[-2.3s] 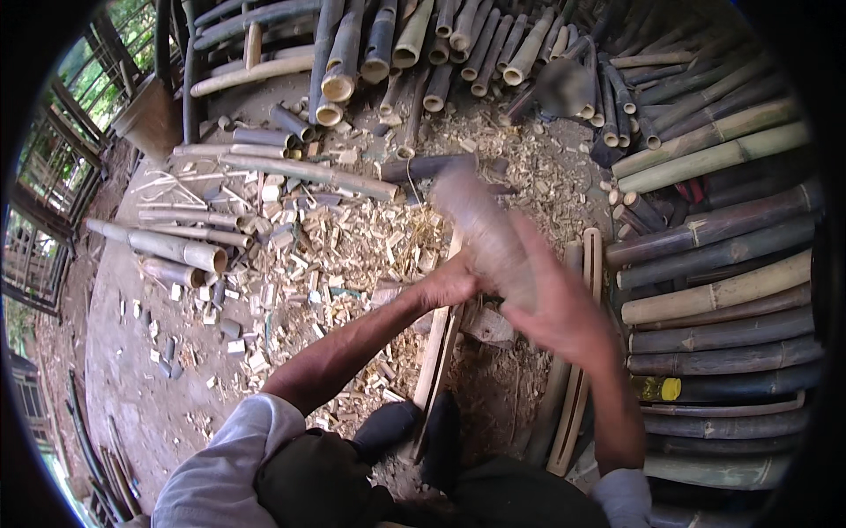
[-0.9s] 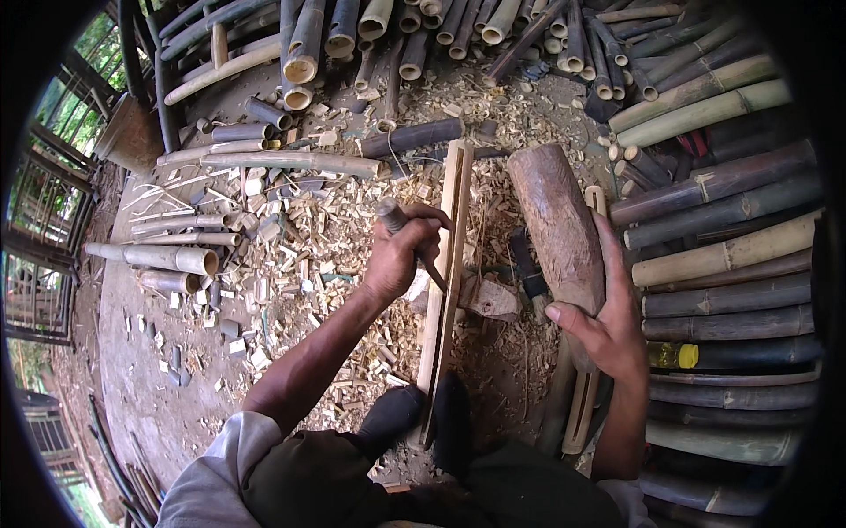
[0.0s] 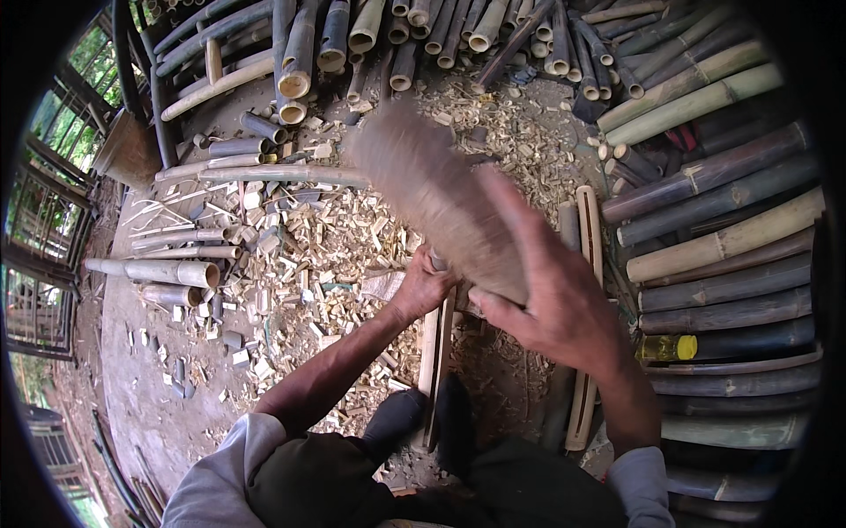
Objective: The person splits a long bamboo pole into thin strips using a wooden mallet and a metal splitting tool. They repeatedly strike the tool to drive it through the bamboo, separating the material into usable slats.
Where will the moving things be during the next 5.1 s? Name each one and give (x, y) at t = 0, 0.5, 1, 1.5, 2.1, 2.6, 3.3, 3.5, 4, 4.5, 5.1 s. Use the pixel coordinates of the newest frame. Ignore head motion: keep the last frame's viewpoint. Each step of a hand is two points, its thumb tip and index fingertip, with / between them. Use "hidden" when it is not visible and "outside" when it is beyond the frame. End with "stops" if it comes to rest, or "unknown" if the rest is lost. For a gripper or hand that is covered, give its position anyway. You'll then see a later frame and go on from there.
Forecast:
pale slotted bamboo pole: (438, 323) (438, 323) (438, 323) (425, 294) (426, 292) (429, 286) (424, 279) (421, 282) (427, 303) (431, 304) (435, 300)
wooden log mallet: (447, 211) (529, 323) (509, 377) stops
metal chisel: (436, 261) (434, 358) (306, 293) (322, 279) stops
curved knife with wooden handle: (500, 256) (500, 256) (517, 271) (531, 305) (491, 315) (455, 324) (470, 217) (478, 214) (454, 321) (450, 317) (464, 235)
left hand: (464, 270)/(464, 245) (459, 404)/(469, 389) (334, 285)/(330, 273) (436, 331)/(424, 324) (444, 340)/(429, 334) (443, 339)/(427, 337) (445, 340)/(429, 334) (447, 343)/(435, 331) (447, 369)/(429, 346) (441, 365)/(420, 357) (449, 370)/(426, 357)
right hand: (481, 306)/(475, 188) (510, 373)/(552, 336) (533, 289)/(544, 274) (541, 295)/(530, 289) unknown

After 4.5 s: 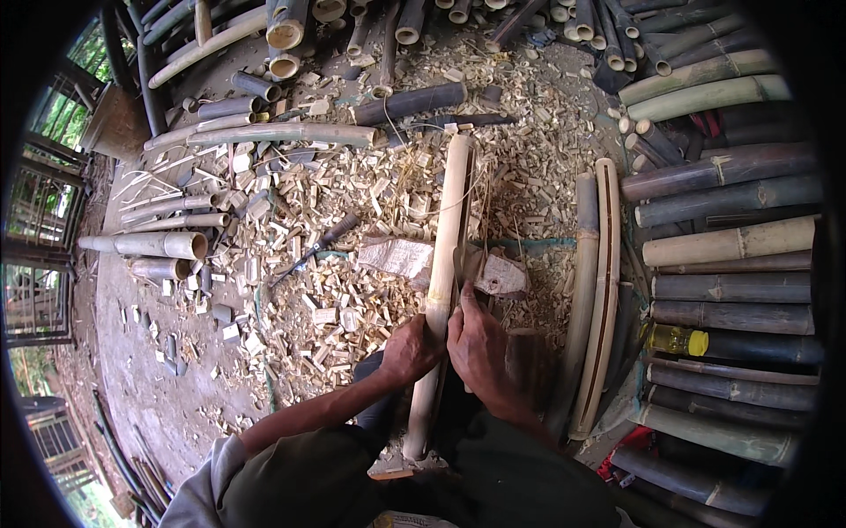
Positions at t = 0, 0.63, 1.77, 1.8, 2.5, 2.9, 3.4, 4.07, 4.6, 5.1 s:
pale slotted bamboo pole: (442, 290) (447, 287) (441, 290) (441, 290) (434, 290) (440, 275) stops
curved knife with wooden handle: (465, 310) (480, 206) (467, 266) (468, 257) (467, 197) (472, 336) (472, 350) (458, 324) (477, 325) (470, 340)
left hand: (444, 343)/(422, 332) (453, 348)/(428, 332) (445, 346)/(441, 329) (445, 346)/(441, 329) (447, 345)/(441, 325) (449, 320)/(447, 302) (455, 320)/(443, 303) (445, 316)/(428, 308) (442, 330)/(441, 318) (443, 329)/(440, 317)
right hand: (460, 312)/(468, 283) (472, 191)/(478, 186) (465, 241)/(463, 244) (466, 235)/(463, 239) (469, 179)/(468, 183) (473, 323)/(469, 328) (466, 345)/(471, 317) (451, 313)/(459, 292) (480, 305)/(474, 316) (467, 337)/(472, 340)

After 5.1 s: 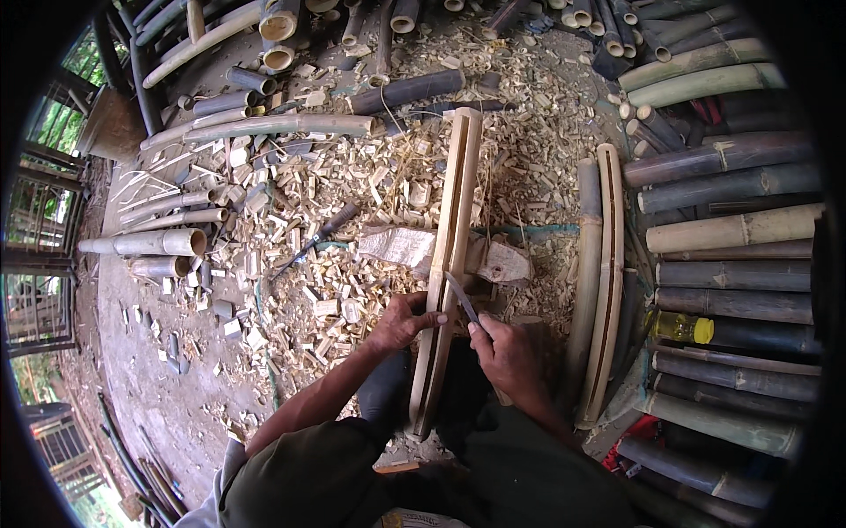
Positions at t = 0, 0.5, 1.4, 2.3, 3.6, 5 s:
curved knife with wooden handle: (477, 330) (465, 326) (476, 341) (567, 254) (496, 347) (477, 364)
left hand: (449, 319)/(445, 307) (453, 318)/(447, 304) (458, 323)/(429, 311) (464, 296)/(433, 262) (446, 317)/(415, 285) (451, 330)/(433, 324)
right hand: (474, 327)/(479, 330) (462, 304)/(463, 318) (481, 321)/(470, 316) (581, 231)/(572, 229) (500, 329)/(488, 316) (481, 346)/(468, 337)

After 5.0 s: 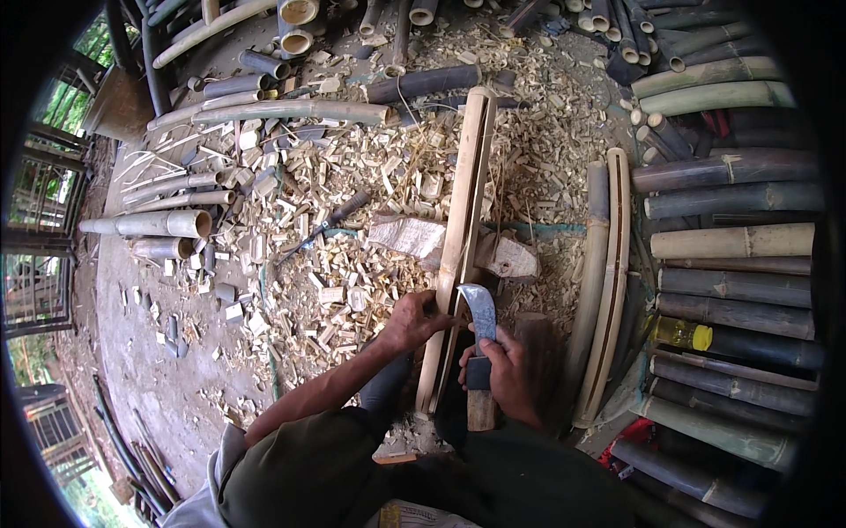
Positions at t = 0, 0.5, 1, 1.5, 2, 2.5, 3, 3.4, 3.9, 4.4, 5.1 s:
curved knife with wooden handle: (481, 356) (484, 335) (495, 285) (515, 151) (484, 342) (473, 341) (485, 340) (472, 332) (471, 309) (475, 288) (483, 245)
right hand: (486, 339)/(473, 329) (490, 308)/(476, 299) (501, 262)/(487, 258) (516, 125)/(507, 132) (484, 338)/(478, 334) (470, 338)/(476, 314) (480, 326)/(480, 322) (469, 321)/(471, 313) (468, 296)/(473, 287) (472, 270)/(478, 258) (477, 226)/(480, 220)

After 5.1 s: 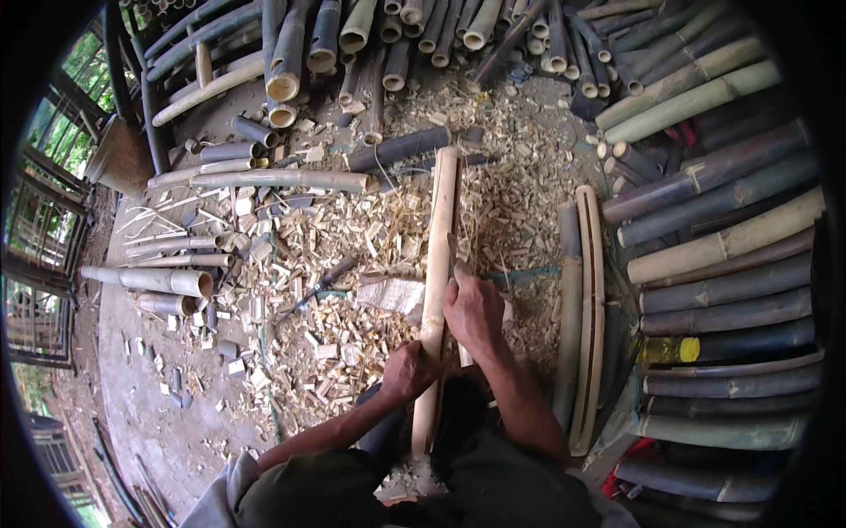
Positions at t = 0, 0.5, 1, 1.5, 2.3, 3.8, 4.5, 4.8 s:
curved knife with wooden handle: (459, 297) (456, 219) (473, 336) (464, 339) (476, 206) (478, 218) (466, 383) (456, 388)
left hand: (443, 365)/(418, 360) (445, 363)/(415, 362) (439, 369)/(438, 352) (440, 367)/(430, 356) (441, 369)/(426, 360) (451, 372)/(419, 357) (443, 362)/(436, 347) (445, 360)/(434, 349)
right hand: (451, 281)/(454, 274) (453, 195)/(455, 199) (473, 316)/(463, 311) (460, 326)/(460, 321) (468, 173)/(466, 175) (479, 195)/(474, 196) (462, 383)/(462, 379) (455, 383)/(455, 378)

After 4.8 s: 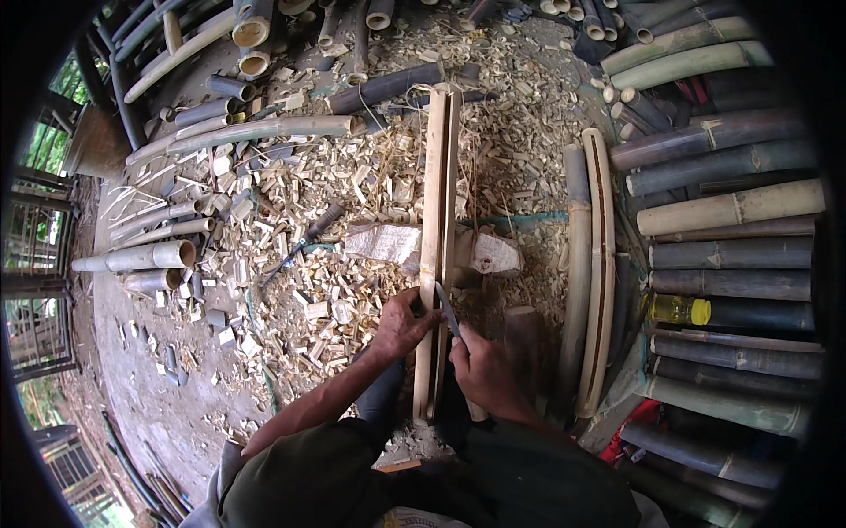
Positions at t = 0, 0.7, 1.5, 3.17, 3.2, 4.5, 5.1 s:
pale slotted bamboo pole: (436, 253) (437, 253) (435, 252) (435, 252) (435, 253) (280, 198) hidden
curved knife with wooden handle: (459, 346) (483, 304) (513, 149) (486, 206) (492, 192) (695, 390) outside
left hand: (446, 315)/(433, 302) (448, 316)/(427, 310) (444, 317)/(429, 306) (444, 319)/(423, 313) (441, 320)/(424, 312) (35, 276)/outside unknown
right hand: (458, 341)/(457, 335) (462, 280)/(461, 290) (522, 117)/(506, 120) (491, 184)/(480, 187) (499, 177)/(487, 178) (711, 373)/(708, 350) unknown

